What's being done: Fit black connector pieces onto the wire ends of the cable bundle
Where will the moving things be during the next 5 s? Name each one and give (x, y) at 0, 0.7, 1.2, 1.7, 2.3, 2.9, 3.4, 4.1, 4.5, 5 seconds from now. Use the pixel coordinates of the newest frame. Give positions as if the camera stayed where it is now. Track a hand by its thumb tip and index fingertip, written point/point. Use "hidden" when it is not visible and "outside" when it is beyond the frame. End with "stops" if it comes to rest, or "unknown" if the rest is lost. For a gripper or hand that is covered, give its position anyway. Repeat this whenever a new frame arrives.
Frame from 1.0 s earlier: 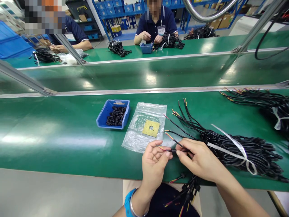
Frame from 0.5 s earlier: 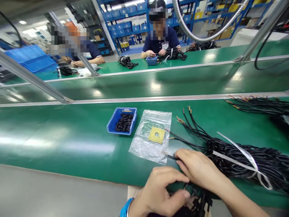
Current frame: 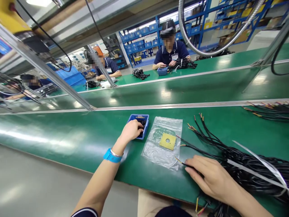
small black connector piece: hidden hidden hidden (151, 129) (169, 135) (190, 153) (184, 146) (177, 140) (180, 144) (181, 152)
left hand: (141, 129)/(144, 129) (145, 121)/(147, 121) (147, 121)/(149, 121) (150, 129)/(151, 128) (172, 137)/(165, 133) (174, 143)/(183, 143) (196, 155)/(197, 155) (171, 141)/(179, 136) (177, 147)/(177, 143) (181, 157)/(179, 149)
right hand: (189, 168)/(185, 166) (188, 167)/(185, 166) (188, 167)/(186, 167) (189, 166)/(186, 167) (202, 160)/(198, 155) (205, 159)/(202, 154) (209, 158)/(209, 151) (207, 158)/(207, 153) (204, 158)/(202, 153) (198, 160)/(194, 160)

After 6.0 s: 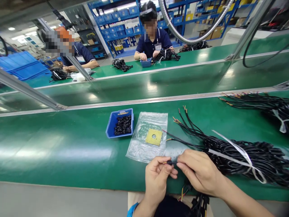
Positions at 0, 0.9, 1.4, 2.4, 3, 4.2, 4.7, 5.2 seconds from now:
small black connector piece: (170, 163) (175, 167) (172, 165) (174, 165) (177, 164) (178, 176) stops
left hand: (171, 164)/(171, 160) (179, 171)/(179, 168) (175, 167)/(172, 164) (181, 169)/(176, 165) (180, 170)/(173, 156) (177, 171)/(179, 173) (122, 124)/(126, 124) (129, 123)/(131, 121)
right hand: (181, 163)/(179, 169) (182, 168)/(185, 176) (180, 163)/(179, 168) (180, 165)/(179, 171) (182, 161)/(182, 168) (177, 149)/(172, 146) (174, 165)/(165, 164) (174, 165)/(167, 163)

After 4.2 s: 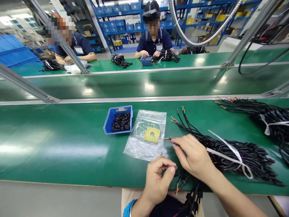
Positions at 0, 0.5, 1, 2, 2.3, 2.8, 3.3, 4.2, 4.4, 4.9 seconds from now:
small black connector piece: hidden hidden (128, 122) (161, 141) (165, 154) (169, 157) (170, 159) (169, 162) stops
left hand: (175, 168)/(177, 169) (121, 121)/(125, 120) (129, 120)/(131, 117) (160, 144)/(163, 136) (168, 159)/(165, 152) (171, 161)/(169, 154) (173, 162)/(172, 156) (172, 164)/(170, 161) stops
right hand: (176, 146)/(171, 143) (173, 162)/(164, 160) (172, 162)/(166, 160) (181, 155)/(178, 155) (179, 157)/(175, 156) (178, 155)/(175, 160) (179, 157)/(175, 162) (179, 161)/(176, 166) stops

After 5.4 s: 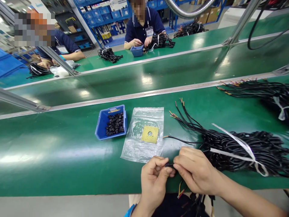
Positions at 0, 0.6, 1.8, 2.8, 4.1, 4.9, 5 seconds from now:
left hand: (171, 167)/(170, 164) (171, 166)/(171, 162) (174, 168)/(174, 168) (173, 167)/(165, 154) (174, 172)/(170, 161) (169, 160)/(167, 159) (168, 160)/(168, 161)
right hand: (177, 165)/(178, 171) (178, 165)/(177, 170) (177, 164)/(176, 170) (178, 158)/(179, 165) (177, 162)/(178, 168) (175, 160)/(171, 161) (176, 161)/(172, 163)

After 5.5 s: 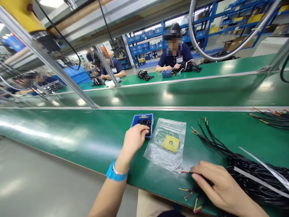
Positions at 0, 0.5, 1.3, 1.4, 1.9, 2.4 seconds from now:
small black connector piece: hidden hidden (174, 144) (177, 143) (180, 151) (182, 163)
left hand: (147, 131)/(150, 130) (144, 130)/(146, 129) (173, 145)/(178, 146) (174, 145)/(179, 143) (181, 153)/(183, 148) (184, 166)/(180, 159)
right hand: (195, 174)/(191, 175) (194, 174)/(191, 176) (195, 171)/(192, 174) (196, 171)/(192, 174) (200, 170)/(191, 162) (195, 169)/(189, 167)

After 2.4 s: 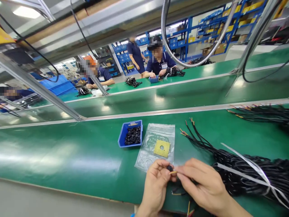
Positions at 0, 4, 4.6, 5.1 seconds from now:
small black connector piece: (170, 168) (182, 175) (184, 178) (185, 175)
left hand: (172, 172)/(169, 164) (186, 180)/(184, 177) (187, 183)/(187, 179) (186, 180)/(186, 173)
right hand: (182, 173)/(176, 172) (188, 177)/(189, 185) (189, 178)/(191, 187) (188, 175)/(188, 178)

